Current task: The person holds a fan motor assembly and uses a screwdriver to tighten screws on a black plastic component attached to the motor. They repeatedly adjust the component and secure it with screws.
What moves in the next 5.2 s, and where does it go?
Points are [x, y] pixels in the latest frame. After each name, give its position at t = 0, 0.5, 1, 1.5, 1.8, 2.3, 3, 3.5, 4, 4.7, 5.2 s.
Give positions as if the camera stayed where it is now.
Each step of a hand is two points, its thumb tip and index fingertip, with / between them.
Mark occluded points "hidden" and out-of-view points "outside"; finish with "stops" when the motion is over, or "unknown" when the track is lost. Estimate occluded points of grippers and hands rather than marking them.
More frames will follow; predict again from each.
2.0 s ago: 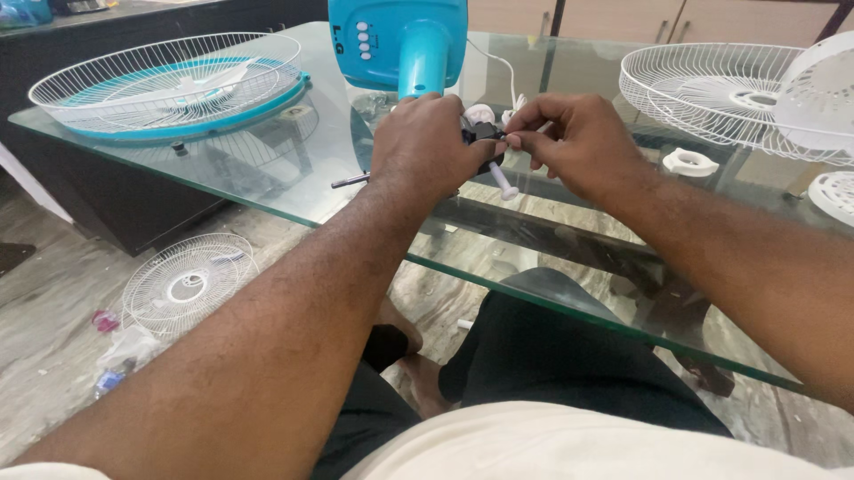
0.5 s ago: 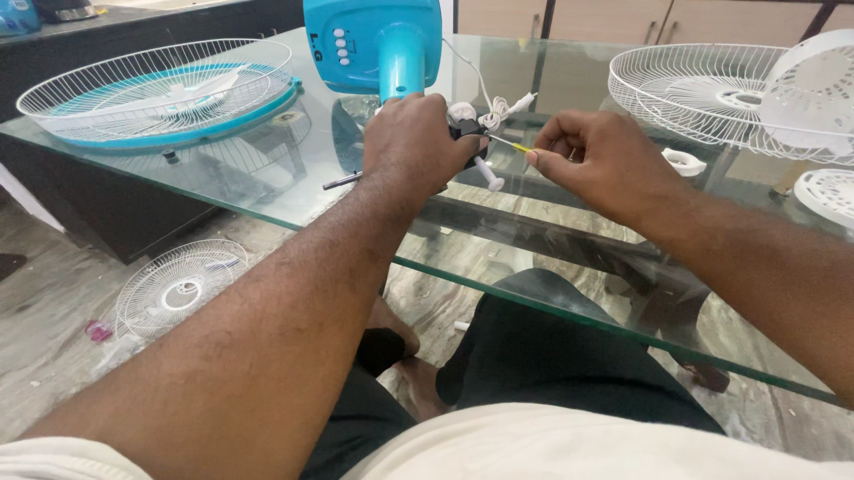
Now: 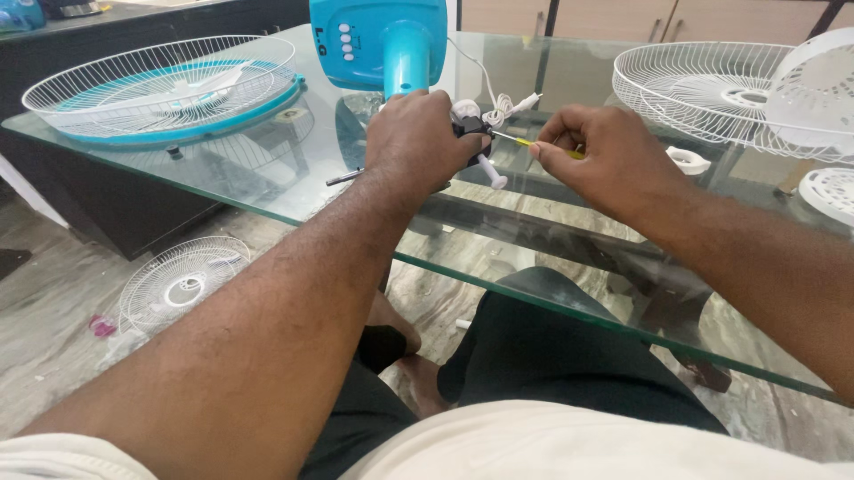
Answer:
right hand: [538, 157]/[548, 149] [539, 150]/[540, 166] [534, 151]/[540, 161] [531, 160]/[541, 155] [526, 160]/[536, 157] [531, 145]/[527, 165] [535, 147]/[528, 173] [525, 163]/[537, 157] [516, 162]/[514, 180] [523, 166]/[538, 152] [522, 159]/[529, 154]

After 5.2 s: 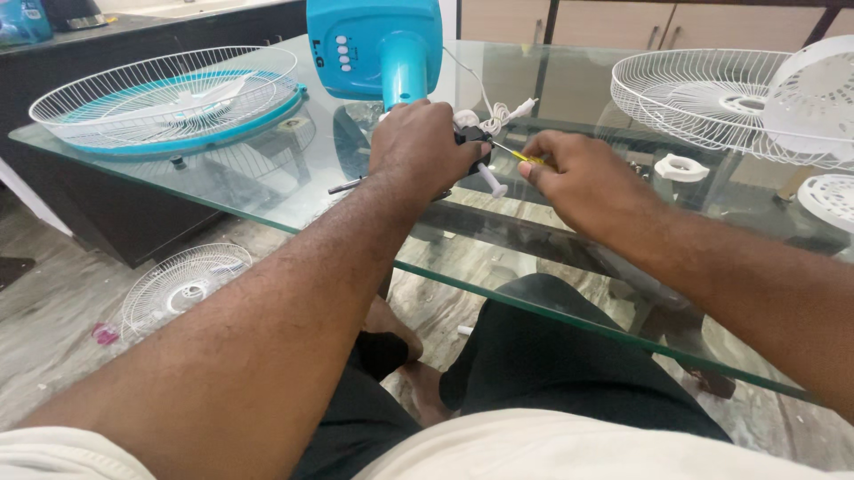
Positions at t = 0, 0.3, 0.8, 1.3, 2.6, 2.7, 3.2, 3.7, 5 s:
right hand: [521, 169]/[527, 164] [520, 168]/[507, 178] [524, 153]/[512, 168] [518, 156]/[507, 178] [509, 177]/[516, 172] [515, 173]/[519, 173] [517, 169]/[520, 174] [521, 158]/[513, 175] [516, 163]/[521, 171]

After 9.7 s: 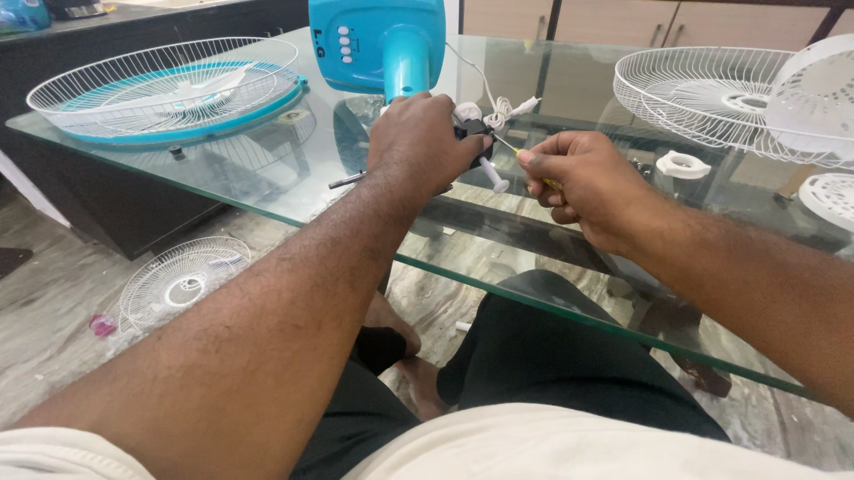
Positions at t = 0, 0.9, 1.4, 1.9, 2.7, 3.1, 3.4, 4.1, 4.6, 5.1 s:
yellow-handled screwdriver: [523, 157] [520, 154] [533, 170] [538, 155] [595, 193] stops
small metal screw: hidden hidden hidden hidden hidden hidden hidden hidden [644, 164] [631, 119]
right hand: [520, 157]/[526, 164] [518, 158]/[524, 162] [529, 145]/[519, 166] [536, 168]/[547, 169] [592, 123]/[597, 125] [617, 110]/[619, 110] [636, 145]/[643, 136] [644, 159]/[643, 153] [651, 161]/[643, 156] [642, 115]/[636, 119]

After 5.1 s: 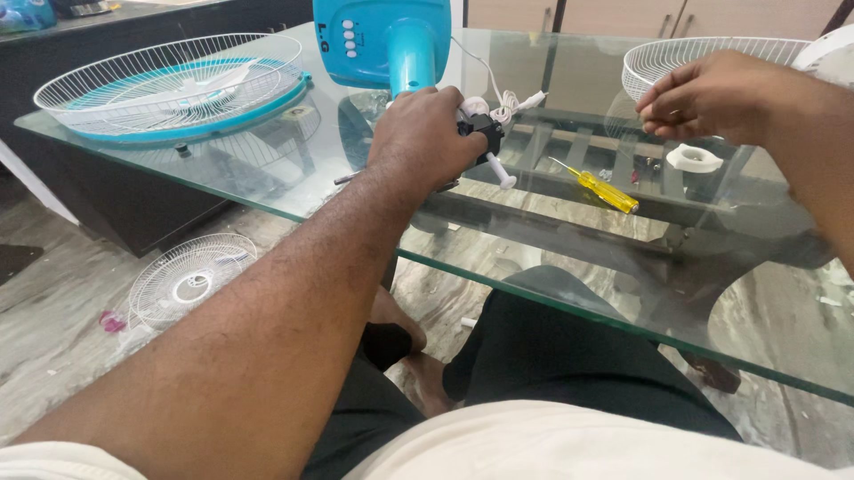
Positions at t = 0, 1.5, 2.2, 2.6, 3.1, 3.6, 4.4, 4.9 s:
fan motor assembly on teal stand: [471, 125] [471, 128] [471, 127] [471, 126] [471, 127] [472, 118] [472, 59] [451, 63]
small metal screw: [639, 112] hidden hidden hidden hidden hidden [515, 152] [517, 143]
left hand: [476, 141]/[452, 118] [477, 144]/[452, 117] [477, 144]/[452, 117] [487, 146]/[449, 122] [491, 142]/[449, 137] [496, 120]/[451, 116] [483, 24]/[461, 37] [429, 34]/[425, 35]
right hand: [650, 109]/[644, 113] [538, 180]/[522, 176] [521, 177]/[521, 175] [523, 182]/[523, 175] [531, 178]/[520, 172] [524, 167]/[519, 164] [523, 157]/[525, 157] [522, 145]/[523, 146]

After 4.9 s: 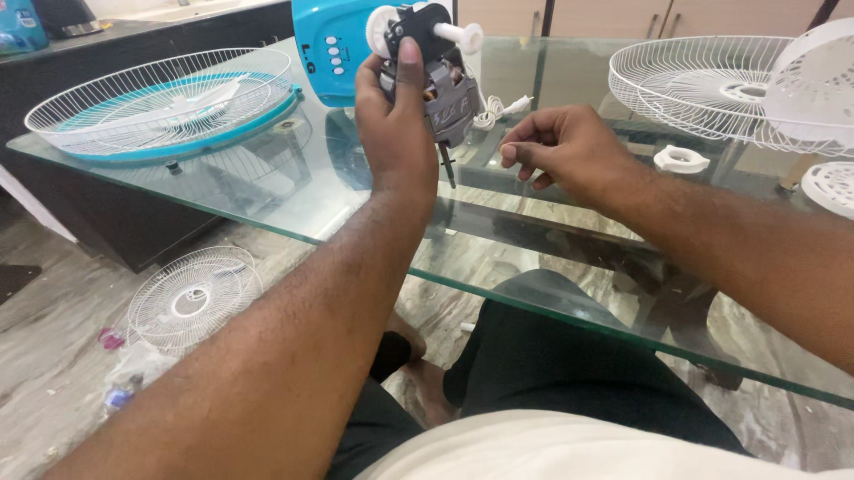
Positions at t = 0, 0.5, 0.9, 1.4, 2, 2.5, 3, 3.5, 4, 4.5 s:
fan motor assembly on teal stand: [430, 73] [432, 107] [437, 111] [446, 115] [446, 117] [445, 118] [445, 119] [445, 123] [445, 130] [444, 131]
small metal screw: [500, 149] [494, 145] [499, 115] [456, 62] [469, 93] hidden hidden hidden hidden hidden
left hand: [404, 47]/[403, 46] [422, 99]/[409, 89] [428, 112]/[398, 82] [449, 122]/[420, 94] [461, 129]/[431, 106] [458, 131]/[430, 108] [461, 132]/[431, 110] [464, 140]/[430, 105] [469, 146]/[422, 110] [464, 146]/[420, 118]
right hand: [506, 152]/[507, 153] [502, 147]/[502, 147] [509, 112]/[508, 111] [466, 70]/[466, 61] [483, 105]/[477, 92] [482, 108]/[472, 91] [477, 112]/[470, 94] [482, 114]/[466, 99] [478, 125]/[464, 107] [475, 129]/[471, 110]

